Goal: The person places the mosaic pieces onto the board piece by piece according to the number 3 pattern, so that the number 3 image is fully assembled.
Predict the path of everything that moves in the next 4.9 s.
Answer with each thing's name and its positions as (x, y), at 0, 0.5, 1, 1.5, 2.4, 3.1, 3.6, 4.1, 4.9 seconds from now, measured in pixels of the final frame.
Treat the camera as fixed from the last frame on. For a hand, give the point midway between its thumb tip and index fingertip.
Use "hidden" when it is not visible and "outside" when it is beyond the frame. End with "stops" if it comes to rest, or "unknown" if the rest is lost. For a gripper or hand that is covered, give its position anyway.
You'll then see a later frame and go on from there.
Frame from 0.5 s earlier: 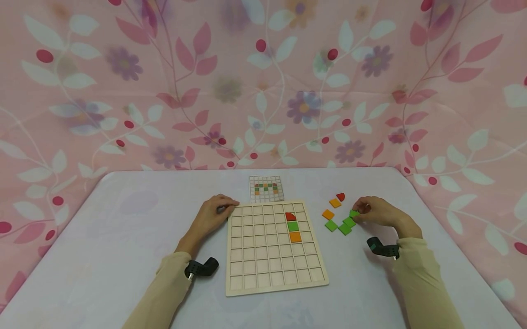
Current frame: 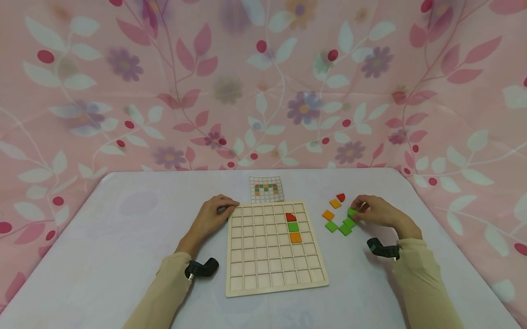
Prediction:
green square tile: (352, 213) (343, 204) (333, 203) (324, 204) (317, 205) (313, 205) (302, 210) (294, 213) (287, 218)
right hand: (351, 215) (343, 207) (332, 206) (324, 208) (318, 210) (313, 209) (305, 215) (295, 219) (287, 221)

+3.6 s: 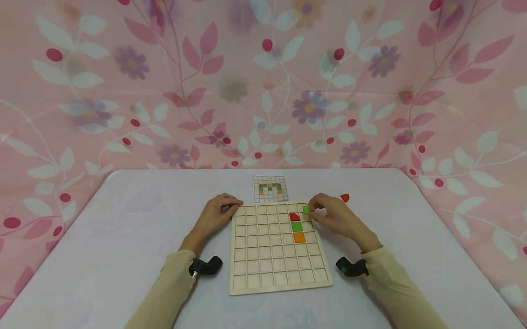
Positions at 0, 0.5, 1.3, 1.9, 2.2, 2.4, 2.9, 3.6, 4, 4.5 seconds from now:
green square tile: (306, 209) (298, 213) (291, 217) (287, 219) stops
right hand: (309, 215) (299, 219) (291, 221) (284, 221) stops

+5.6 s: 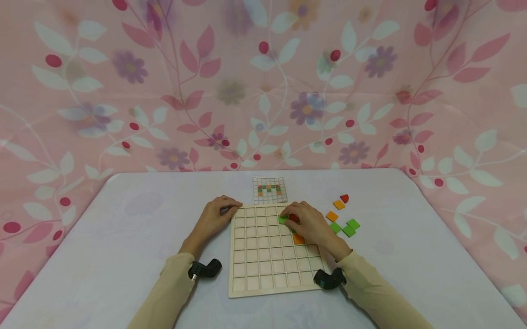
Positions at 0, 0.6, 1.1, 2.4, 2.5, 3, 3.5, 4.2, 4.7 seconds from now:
right hand: (281, 222) (287, 217) (302, 205) (330, 198) (332, 199) (339, 201) (339, 206) stops

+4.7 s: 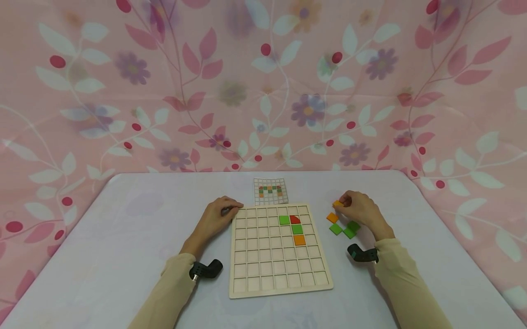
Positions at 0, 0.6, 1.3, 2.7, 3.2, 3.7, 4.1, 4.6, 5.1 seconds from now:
orange square tile: (338, 204) (333, 202) (324, 201) (308, 201) (301, 205) (293, 208) (288, 212) (284, 214) (279, 214)
right hand: (337, 206) (332, 204) (323, 203) (306, 205) (299, 208) (291, 211) (286, 215) (283, 217) (277, 217)

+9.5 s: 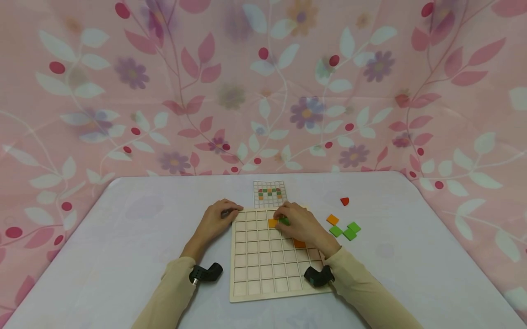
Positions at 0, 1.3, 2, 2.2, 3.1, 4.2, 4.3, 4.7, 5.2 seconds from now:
right hand: (273, 224) (309, 205) (329, 205) (336, 204) (354, 226) (354, 228) (353, 227) (352, 227) (352, 222)

